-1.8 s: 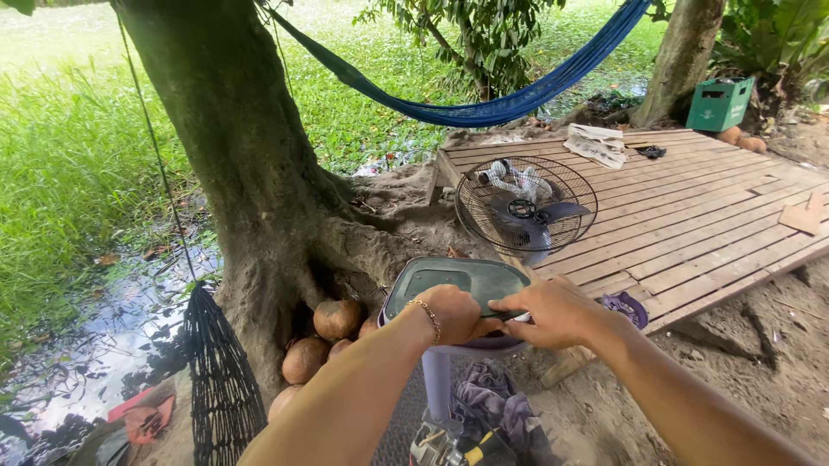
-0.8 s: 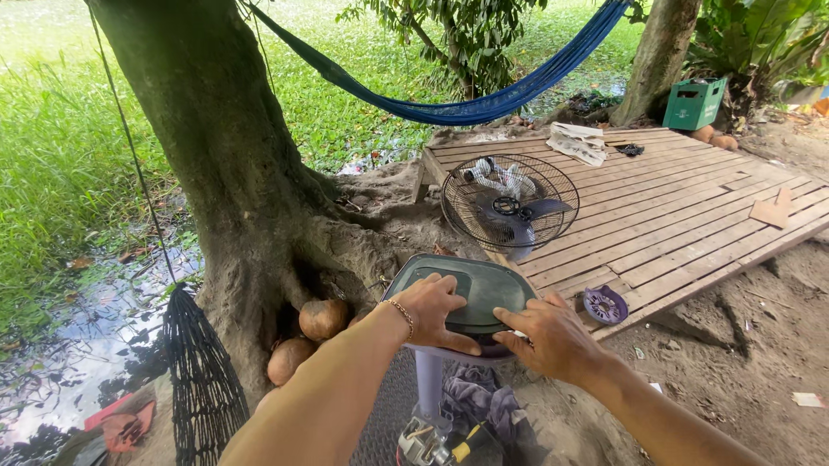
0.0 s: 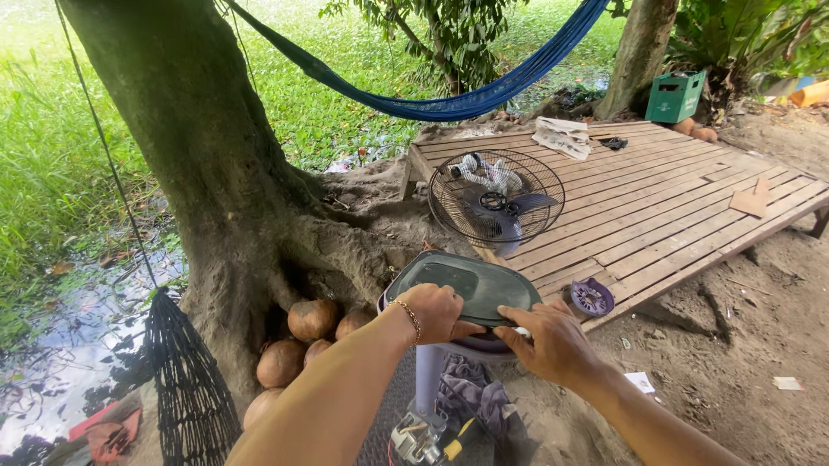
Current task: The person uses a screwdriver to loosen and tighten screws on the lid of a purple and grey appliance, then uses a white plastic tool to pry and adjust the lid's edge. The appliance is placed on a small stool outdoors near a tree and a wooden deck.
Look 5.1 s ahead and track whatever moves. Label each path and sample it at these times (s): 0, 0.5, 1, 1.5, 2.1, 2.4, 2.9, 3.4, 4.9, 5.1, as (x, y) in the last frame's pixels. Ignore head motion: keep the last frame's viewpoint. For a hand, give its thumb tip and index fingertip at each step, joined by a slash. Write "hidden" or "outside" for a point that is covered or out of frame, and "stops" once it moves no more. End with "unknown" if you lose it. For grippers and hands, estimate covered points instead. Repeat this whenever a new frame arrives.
purple fan stand with grey base lid: (461, 290) (448, 287) (436, 289) (444, 292) (436, 292) (437, 291) (432, 289) stops
white plastic toothbrush: (521, 331) (508, 325) (501, 325) (506, 328) (514, 329) (493, 331) (458, 338) (446, 349) (442, 389) (432, 395)
left hand: (479, 335)/(443, 315) (469, 320)/(427, 322) (460, 325)/(421, 323) (470, 328)/(426, 332) (463, 321)/(417, 331) (462, 322)/(414, 334) (460, 321)/(412, 333) (460, 324)/(409, 336) (456, 331)/(411, 334) (456, 331)/(413, 335)
right hand: (496, 334)/(504, 309) (485, 328)/(488, 300) (474, 329)/(478, 301) (485, 331)/(490, 299) (521, 340)/(519, 330) (498, 343)/(502, 324) (456, 343)/(463, 328) (450, 354)/(456, 343) (495, 338)/(457, 347) (464, 332)/(449, 341)

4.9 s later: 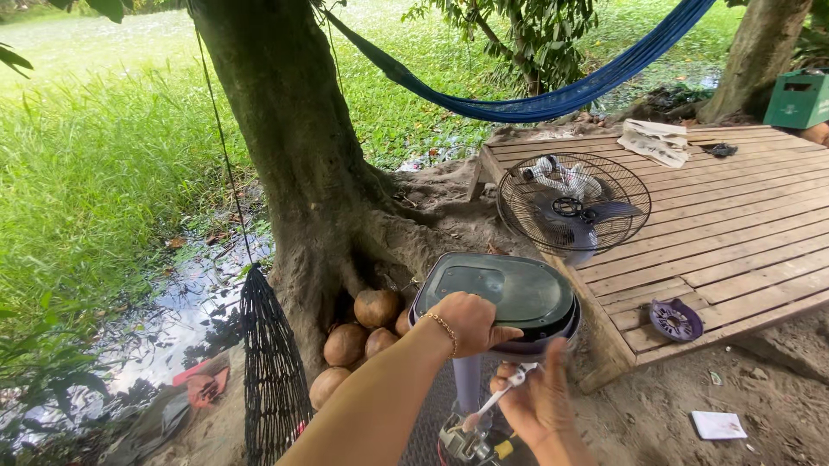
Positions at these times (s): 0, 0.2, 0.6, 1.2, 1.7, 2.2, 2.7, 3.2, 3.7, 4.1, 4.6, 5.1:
purple fan stand with grey base lid: (495, 294) (495, 294) (493, 295) (479, 295) (476, 297) (463, 294) (460, 294) (458, 294) (453, 294) stops
white plastic toothbrush: (501, 391) (491, 395) (491, 396) (484, 395) (477, 394) (463, 395) (462, 393) (466, 392) (463, 391) (471, 389) (449, 398) (460, 406)
left hand: (520, 335)/(474, 332) (520, 335)/(475, 333) (516, 334)/(467, 337) (498, 327)/(453, 330) (494, 325)/(449, 329) (478, 328)/(441, 327) (476, 327)/(435, 325) (474, 329)/(433, 325) (471, 330)/(429, 329) (473, 327)/(434, 327) (437, 339)/(425, 324) (437, 337)/(424, 320)
right hand: (561, 347)/(520, 351) (528, 337)/(512, 345) (525, 339)/(517, 349) (505, 335)/(494, 346) (496, 335)/(494, 347) (479, 339)/(485, 348) (475, 339)/(479, 344) (475, 338)/(479, 336) (471, 341)/(477, 340) (478, 337)/(484, 334) (458, 345)/(467, 338) (462, 344)/(469, 349)

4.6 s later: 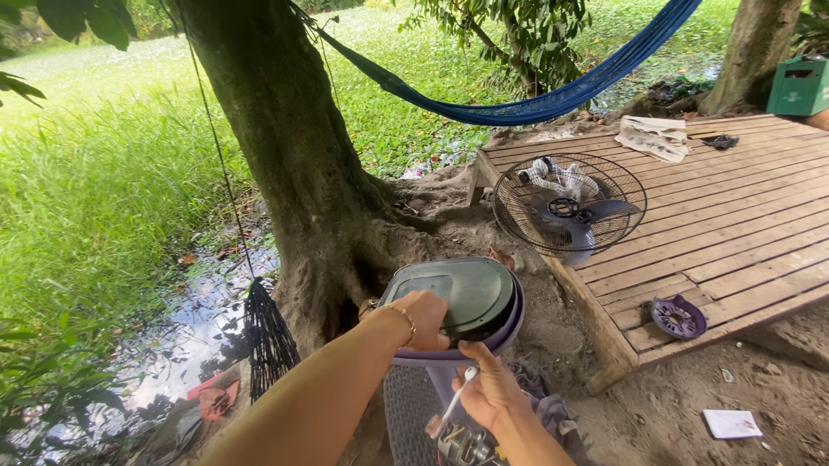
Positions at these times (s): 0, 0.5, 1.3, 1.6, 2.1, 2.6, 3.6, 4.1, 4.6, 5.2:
purple fan stand with grey base lid: (451, 298) (453, 298) (465, 300) (473, 300) (480, 300) (480, 297) (475, 298) (471, 298) (468, 297) (462, 296)
white plastic toothbrush: (455, 400) (467, 408) (472, 405) (476, 403) (496, 405) (500, 402) (487, 402) (482, 399) (480, 398) (477, 394)
left hand: (440, 341)/(429, 327) (440, 339)/(427, 324) (452, 337)/(441, 322) (460, 338)/(449, 323) (473, 341)/(463, 324) (476, 340)/(464, 324) (463, 338)/(452, 318) (456, 338)/(444, 322) (454, 340)/(440, 323) (450, 339)/(437, 324)
right hand: (462, 347)/(471, 340) (466, 346)/(474, 351) (477, 344)/(480, 353) (484, 344)/(486, 353) (503, 350)/(505, 357) (503, 343)/(506, 357) (489, 345)/(495, 356) (485, 342)/(491, 351) (480, 341)/(491, 346) (481, 340)/(491, 338)

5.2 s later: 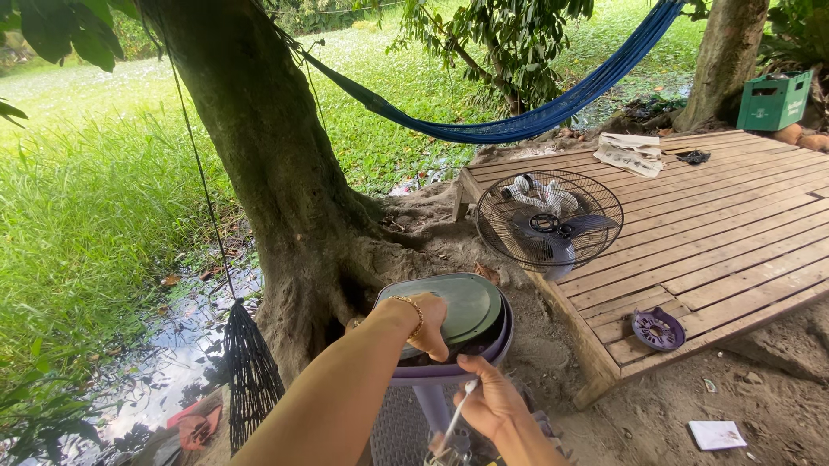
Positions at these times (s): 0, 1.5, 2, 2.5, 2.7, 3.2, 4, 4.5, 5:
purple fan stand with grey base lid: (440, 313) (446, 317) (451, 313) (455, 317) (456, 318) (459, 319) (463, 319) stops
white plastic toothbrush: (457, 413) (542, 368) (489, 365) (517, 339) (479, 365) (504, 371) (505, 364) (496, 373) (484, 369)
left hand: (427, 357)/(414, 342) (432, 357)/(421, 339) (439, 355)/(430, 337) (443, 356)/(434, 338) (444, 358)/(437, 339) (454, 365)/(447, 342) (464, 371)/(459, 347) stops
right hand: (460, 357)/(472, 355) (558, 383)/(550, 369) (479, 371)/(474, 358) (519, 349)/(521, 341) (495, 367)/(493, 359) (497, 377)/(506, 371) (497, 372)/(499, 370) (488, 380)/(490, 365) (513, 363)/(509, 383)

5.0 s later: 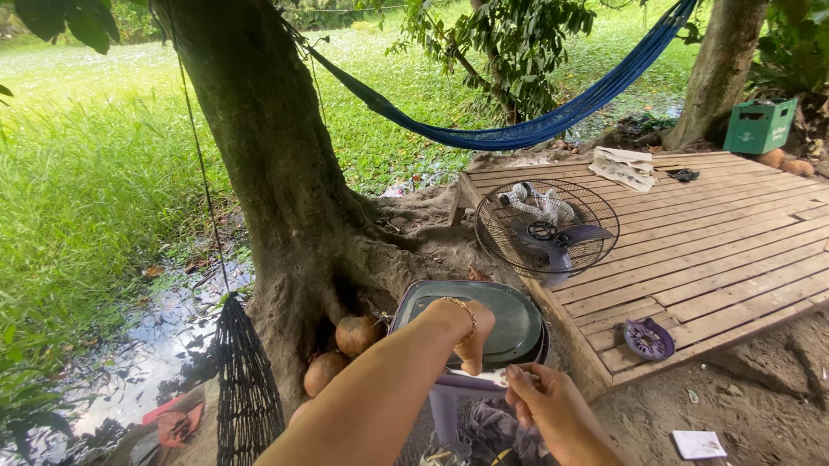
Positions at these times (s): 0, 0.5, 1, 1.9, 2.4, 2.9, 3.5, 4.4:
white plastic toothbrush: (482, 375) (497, 385) (593, 408) (460, 402) (561, 387) (513, 376) (475, 376) (479, 397)
right hand: (511, 370)/(506, 390) (529, 400)/(524, 403) (643, 436)/(627, 411) (470, 430)/(467, 432) (599, 390)/(590, 386) (522, 380)/(520, 371) (492, 380)/(488, 369) (507, 414)/(510, 406)

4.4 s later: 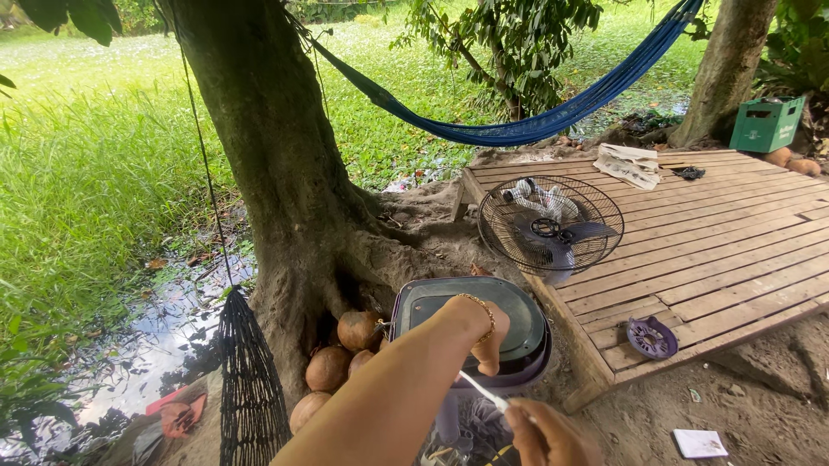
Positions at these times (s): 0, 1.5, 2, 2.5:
white plastic toothbrush: (484, 392) (544, 384) (484, 376) (492, 376)
right hand: (514, 410)/(516, 402) (584, 396)/(581, 395) (508, 379)/(507, 375) (525, 368)/(520, 392)

